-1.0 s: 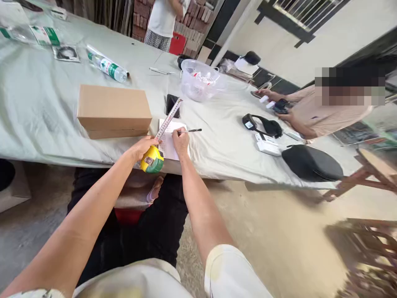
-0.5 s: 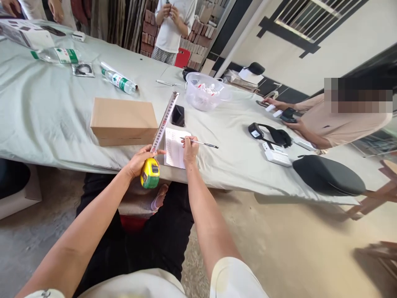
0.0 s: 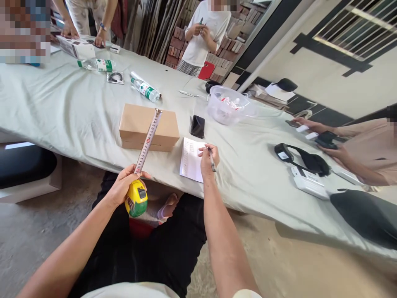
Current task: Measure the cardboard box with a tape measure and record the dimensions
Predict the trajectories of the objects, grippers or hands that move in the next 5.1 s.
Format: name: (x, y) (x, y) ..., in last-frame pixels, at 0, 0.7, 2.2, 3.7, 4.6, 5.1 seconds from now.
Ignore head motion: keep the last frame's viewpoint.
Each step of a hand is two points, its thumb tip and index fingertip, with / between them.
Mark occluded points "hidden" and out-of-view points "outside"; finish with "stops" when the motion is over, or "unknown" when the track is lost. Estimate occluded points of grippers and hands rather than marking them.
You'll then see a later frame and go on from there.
yellow and green tape measure: (136, 198) (142, 204) (150, 197) (89, 164) (87, 150) (92, 149)
brown cardboard box: (149, 127) (149, 126) (145, 128) (143, 126) (140, 125) (141, 128)
black and clear pen: (211, 159) (180, 150) (171, 167) (184, 159) (177, 156) (180, 159)
left hand: (143, 173)/(140, 173) (147, 176)/(142, 175) (153, 173)/(154, 166) (112, 154)/(116, 149) (110, 140)/(115, 135) (111, 140)/(115, 137)
right hand: (206, 147)/(205, 146) (170, 137)/(178, 134) (165, 150)/(175, 146) (172, 144)/(178, 142) (168, 145)/(173, 142) (169, 147)/(174, 145)

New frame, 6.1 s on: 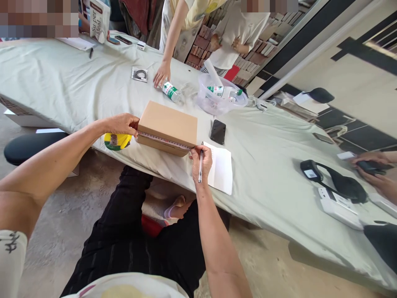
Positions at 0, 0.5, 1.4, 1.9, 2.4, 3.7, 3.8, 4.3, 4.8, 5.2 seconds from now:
yellow and green tape measure: (117, 140) (117, 144) (116, 158) (119, 172) (135, 204) (111, 166) (126, 187) (161, 221) (166, 218) (168, 220)
black and clear pen: (201, 163) (209, 162) (202, 160) (207, 160) (220, 173) (219, 146) (209, 141) (194, 165) (194, 161) (191, 165)
left hand: (137, 135)/(140, 135) (136, 139)/(137, 138) (137, 151)/(130, 150) (139, 162)/(133, 166) (153, 188)/(147, 192) (137, 142)/(133, 145) (148, 155)/(145, 156) (174, 183)/(168, 181) stops
right hand: (192, 149)/(195, 149) (203, 147)/(204, 146) (192, 147)/(195, 143) (198, 146)/(199, 145) (198, 154)/(195, 158) (207, 131)/(208, 128) (195, 132)/(200, 127) (186, 151)/(195, 146) (186, 149)/(193, 144) (184, 152)/(191, 147)

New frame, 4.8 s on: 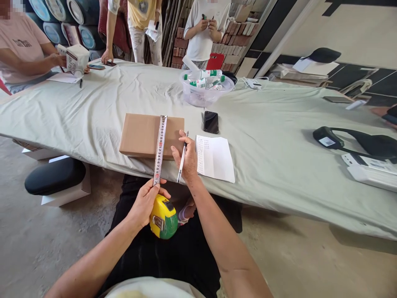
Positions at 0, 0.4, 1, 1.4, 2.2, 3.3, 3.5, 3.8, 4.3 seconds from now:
yellow and green tape measure: (163, 218) (164, 219) (165, 216) (139, 211) (94, 169) (95, 161) (95, 163) (97, 171) (105, 173)
black and clear pen: (182, 158) (181, 162) (180, 159) (194, 154) (199, 154) (196, 158) (195, 159) (188, 159) (200, 153)
left hand: (165, 182)/(164, 183) (165, 182)/(163, 182) (165, 182)/(163, 181) (150, 185)/(154, 186) (117, 157)/(121, 144) (115, 149)/(123, 144) (117, 151)/(124, 144) (118, 159)/(123, 145) (120, 150)/(118, 129)
right hand: (172, 148)/(178, 142) (172, 151)/(177, 145) (171, 149)/(176, 143) (183, 136)/(180, 136) (181, 153)/(185, 142) (178, 160)/(183, 146) (177, 163)/(181, 146) (174, 160)/(178, 144) (181, 146)/(182, 134)

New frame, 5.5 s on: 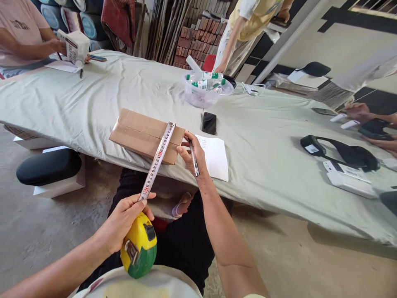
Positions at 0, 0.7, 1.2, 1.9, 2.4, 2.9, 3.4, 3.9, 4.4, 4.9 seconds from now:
yellow and green tape measure: (139, 247) (140, 239) (142, 219) (171, 199) (188, 181) stops
black and clear pen: (193, 156) (193, 157) (193, 150) (232, 148) (227, 152) (227, 150) (223, 150) (224, 149) (228, 150) (224, 150)
left hand: (154, 198)/(154, 195) (153, 196)/(153, 193) (152, 184)/(152, 183) (185, 172)/(186, 176) (199, 161)/(195, 162) (194, 163)/(193, 163) stops
right hand: (176, 146)/(181, 132) (176, 146)/(181, 132) (179, 139)/(181, 130) (217, 139)/(210, 140) (210, 147)/(210, 147) stops

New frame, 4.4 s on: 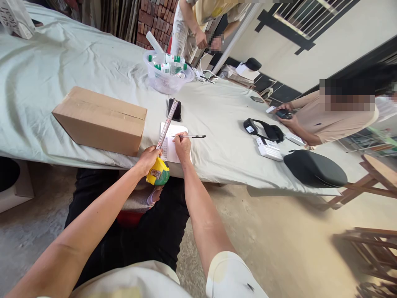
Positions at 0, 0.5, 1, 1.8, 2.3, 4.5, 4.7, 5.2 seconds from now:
black and clear pen: (191, 137) (188, 136) (189, 137) (191, 137) (190, 136) (212, 249) (216, 235) (170, 198)
right hand: (176, 136)/(176, 137) (176, 136)/(175, 138) (177, 136)/(176, 138) (179, 136)/(178, 137) (178, 136)/(177, 138) outside/(187, 275) (216, 253)/(199, 249) (156, 190)/(155, 191)

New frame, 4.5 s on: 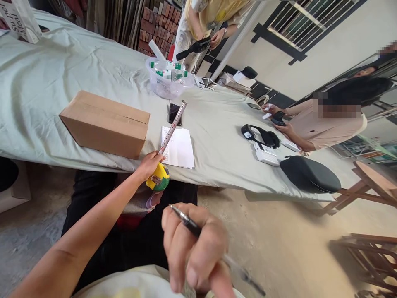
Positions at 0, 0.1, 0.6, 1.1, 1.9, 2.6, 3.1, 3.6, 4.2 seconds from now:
black and clear pen: (216, 249) (219, 237) (171, 201) (186, 199) hidden hidden (218, 163) (207, 168) (210, 204)
right hand: outside/(191, 276) (219, 253)/(202, 251) (157, 193)/(155, 194) (170, 187)/(165, 182) unknown

